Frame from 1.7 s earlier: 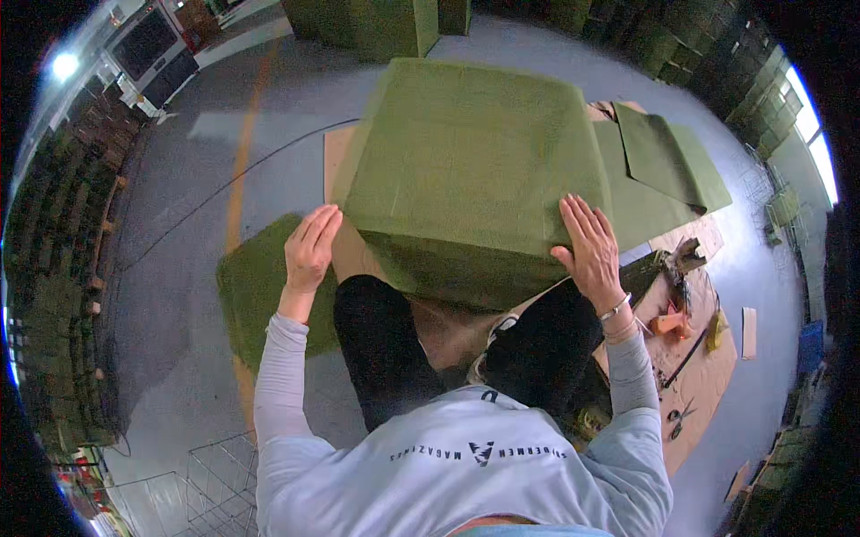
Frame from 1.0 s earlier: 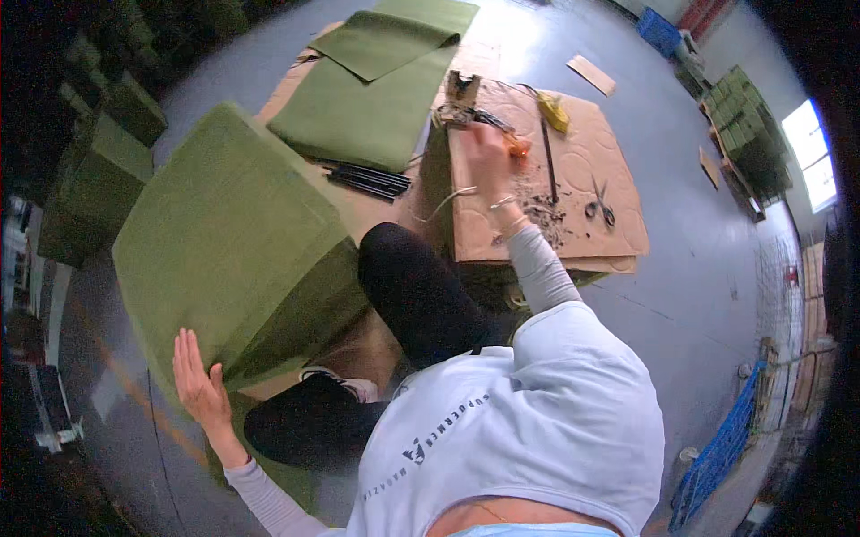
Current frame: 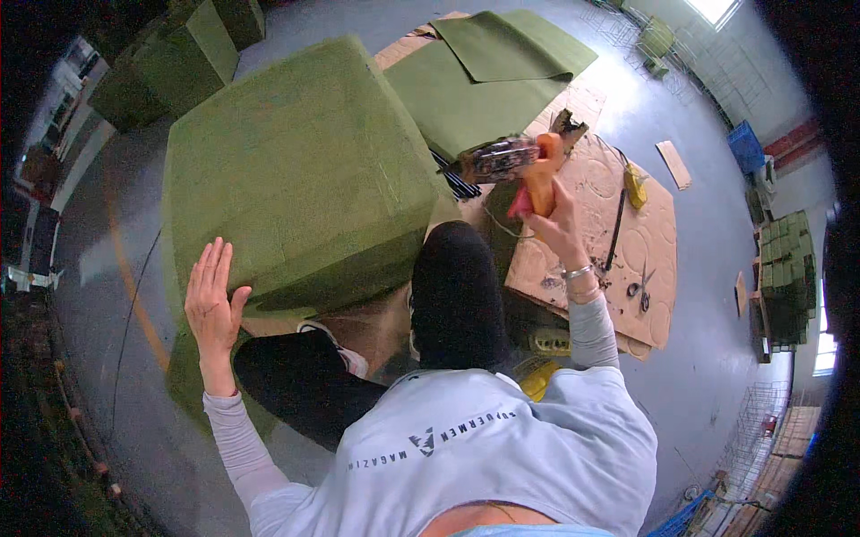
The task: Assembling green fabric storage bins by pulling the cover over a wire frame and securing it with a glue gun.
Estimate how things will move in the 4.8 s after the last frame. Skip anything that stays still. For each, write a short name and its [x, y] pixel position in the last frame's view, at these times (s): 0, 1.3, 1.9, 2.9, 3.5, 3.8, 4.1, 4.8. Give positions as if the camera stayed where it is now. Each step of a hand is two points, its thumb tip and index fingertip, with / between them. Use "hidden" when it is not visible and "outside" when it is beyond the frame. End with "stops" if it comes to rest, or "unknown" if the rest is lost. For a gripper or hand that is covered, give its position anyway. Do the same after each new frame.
orange hot glue gun: [524, 161] [448, 85] [426, 60] [442, 83] [490, 156] [502, 179] [490, 192] [509, 125]
green fabric cover sheet: [293, 168] [293, 168] [295, 165] [293, 172] [284, 172] [283, 175] [291, 169] [287, 145]
left hand: [254, 287]/[226, 242] [255, 288]/[230, 248] [257, 288]/[232, 250] [256, 287]/[230, 249] [253, 284]/[228, 245] [251, 285]/[227, 246] [254, 281]/[229, 242] [261, 239]/[235, 211]
right hand: [525, 210]/[532, 180] [457, 127]/[467, 113] [435, 95]/[446, 86] [456, 123]/[464, 110] [503, 197]/[508, 174] [512, 225]/[513, 206] [459, 229]/[463, 216] [492, 167]/[501, 153]

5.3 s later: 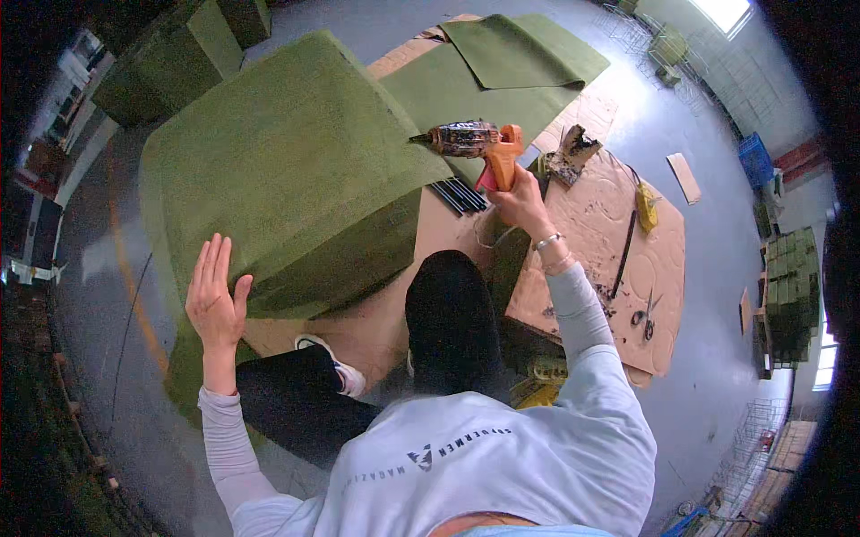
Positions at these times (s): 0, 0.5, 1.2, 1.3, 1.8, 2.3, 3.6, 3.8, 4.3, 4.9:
orange hot glue gun: [486, 144] [526, 187] [461, 265] [437, 272] [276, 361] [261, 359] [304, 388] [301, 392] [298, 378] [304, 378]
black glue stick: hidden hidden hidden hidden hidden hidden hidden [435, 187] [434, 190] [494, 153]
left hand: [252, 274]/[225, 238] [247, 284]/[228, 238] [201, 304]/[201, 273] [199, 300]/[198, 274] [188, 294]/[193, 278] [187, 298]/[191, 277] [379, 394]/[354, 362] [365, 388]/[341, 369] [356, 391]/[341, 376] [378, 391]/[351, 360]
right hand: [493, 194]/[499, 177] [513, 224]/[511, 198] [443, 314]/[449, 279] [425, 319]/[434, 281] [291, 395]/[290, 365] [274, 390]/[271, 363] [444, 173]/[442, 178] [460, 199]/[460, 201] [452, 209]/[452, 214] [560, 185]/[554, 179]

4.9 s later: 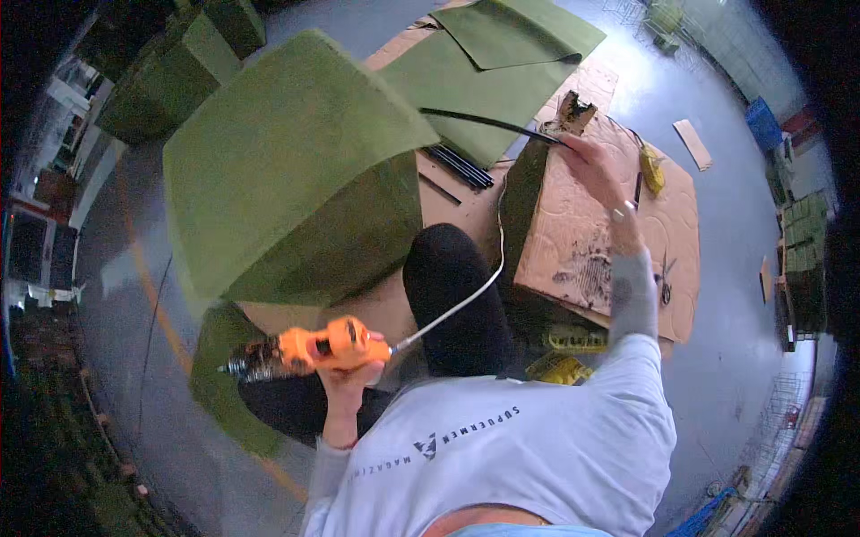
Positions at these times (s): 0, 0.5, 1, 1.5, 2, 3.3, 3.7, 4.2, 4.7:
orange hot glue gun: [312, 350] [306, 327] [307, 331] [305, 333] [308, 332] [371, 306] [470, 229] [339, 318] [291, 311]
black glue stick: [492, 122] [470, 289] [464, 287] [465, 280] [467, 281] [508, 297] [592, 342] [480, 376] [426, 368]
left hand: [386, 362]/[358, 331] [380, 363]/[367, 335] [383, 370]/[369, 340] [381, 376]/[371, 349] [378, 369]/[363, 344] [411, 358]/[397, 331] [234, 295]/[214, 270] [205, 288]/[204, 272] [195, 282]/[196, 270]
right hand: [561, 150]/[555, 145] [577, 284]/[565, 272] [565, 271]/[554, 269] [567, 264]/[556, 271] [573, 268]/[558, 264] [381, 347]/[364, 319] [485, 286]/[446, 256] [350, 367]/[331, 329] [292, 353]/[292, 330]

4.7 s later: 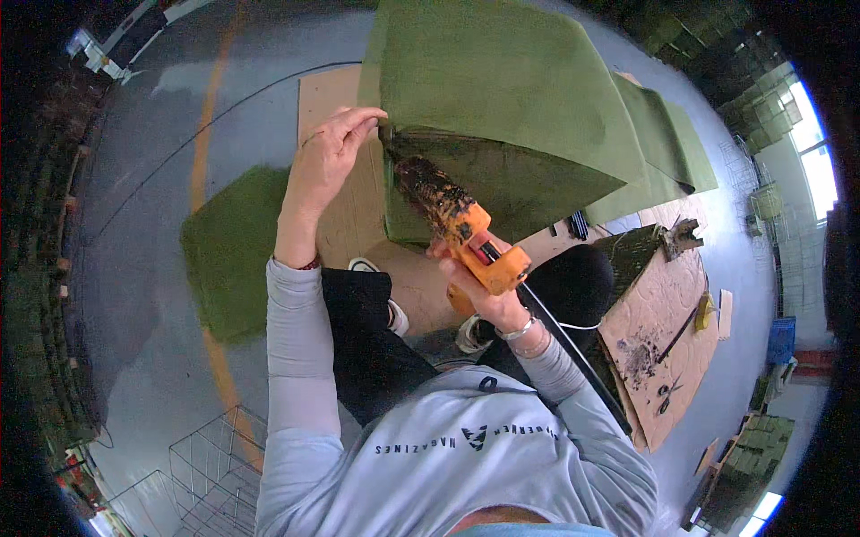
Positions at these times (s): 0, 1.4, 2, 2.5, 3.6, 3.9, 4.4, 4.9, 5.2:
orange hot glue gun: [464, 228] [472, 212] [478, 216] [479, 216] [494, 221] [500, 222] [509, 223] [520, 226] [520, 226]
black glue stick: [575, 352] [588, 333] [591, 334] [590, 332] [595, 339] [598, 343] [603, 346] stops
right hand: [433, 269]/[444, 246] [447, 242]/[443, 239] [456, 241]/[450, 237] [452, 243]/[446, 236] [473, 243]/[468, 244] [480, 243]/[476, 239] [488, 244]/[486, 237] [501, 245]/[497, 238] [497, 246]/[496, 239]

